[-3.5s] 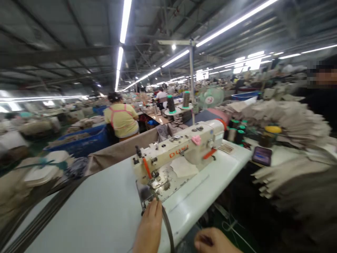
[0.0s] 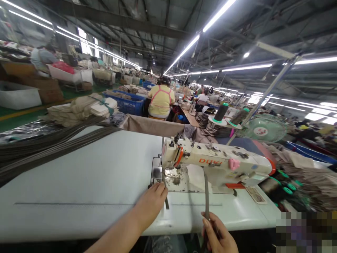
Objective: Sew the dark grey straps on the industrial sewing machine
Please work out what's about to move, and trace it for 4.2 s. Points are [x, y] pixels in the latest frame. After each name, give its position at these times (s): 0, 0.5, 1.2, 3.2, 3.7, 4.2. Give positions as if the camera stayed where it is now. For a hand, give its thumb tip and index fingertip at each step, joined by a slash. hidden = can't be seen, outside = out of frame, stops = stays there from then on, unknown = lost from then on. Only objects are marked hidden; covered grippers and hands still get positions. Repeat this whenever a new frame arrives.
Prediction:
dark grey strap: [166, 202] [162, 160] [162, 148] hidden [157, 142] [142, 146]
dark grey strap: [207, 200] [183, 204] [177, 204] [164, 189] [165, 184] [165, 180]
thread snips: hidden hidden [181, 222] [169, 205] [167, 201] [165, 196]
left hand: [158, 195]/[167, 190] [160, 195]/[166, 191] [160, 185]/[165, 180] unknown
right hand: [201, 221]/[198, 213] [183, 223]/[180, 215] [178, 222]/[174, 217] [167, 204]/[165, 193] unknown

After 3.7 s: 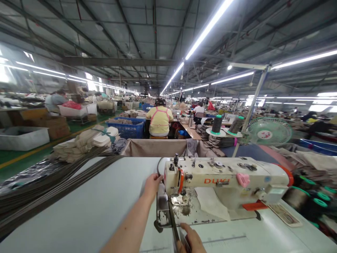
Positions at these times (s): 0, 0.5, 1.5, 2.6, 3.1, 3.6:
dark grey strap: [158, 165] [142, 174] hidden [133, 185] [129, 188] [130, 187]
dark grey strap: [172, 217] [171, 211] [170, 203] hidden hidden hidden
thread snips: [176, 239] [172, 233] [157, 214] [152, 205] [152, 211] [151, 213]
left hand: [162, 175]/[159, 181] [148, 185]/[145, 190] unknown

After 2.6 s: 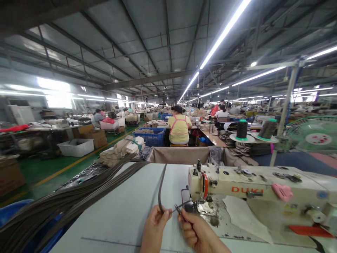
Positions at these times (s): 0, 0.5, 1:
thread snips: [179, 210] [179, 216] [179, 217]

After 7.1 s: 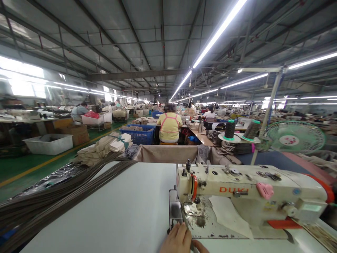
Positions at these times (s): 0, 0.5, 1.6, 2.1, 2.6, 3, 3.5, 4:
dark grey strap: [185, 218] [185, 220] [177, 204] [175, 193] [169, 176] [166, 177] [160, 183] [161, 190]
thread snips: hidden [201, 252] outside outside outside outside stops
left hand: [184, 237]/[188, 231] [179, 239]/[188, 231] [178, 226]/[184, 215] [175, 213]/[180, 210] [178, 205]/[181, 198] [176, 206]/[177, 205] [174, 213]/[177, 213] [183, 227]/[182, 231]

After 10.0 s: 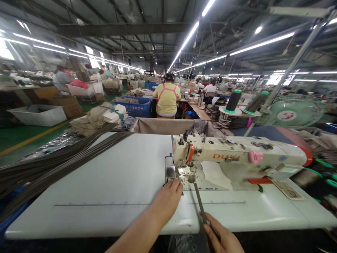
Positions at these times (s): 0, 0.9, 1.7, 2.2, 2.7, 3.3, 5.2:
dark grey strap: [173, 146] [173, 158] [172, 149] hidden hidden [159, 144] [24, 191]
dark grey strap: [200, 202] [190, 197] [178, 184] [178, 182] [178, 181] [179, 180] [175, 169]
thread snips: [205, 221] [199, 219] [185, 202] [185, 198] [183, 195] [185, 193] hidden
left hand: [174, 191]/[182, 186] [175, 183]/[180, 177] [171, 168]/[174, 162] unknown
right hand: [203, 224]/[197, 212] [195, 214]/[190, 204] [185, 202]/[180, 190] [182, 197]/[180, 188] [182, 195]/[180, 186] [180, 191]/[178, 187] [181, 197]/[180, 185]

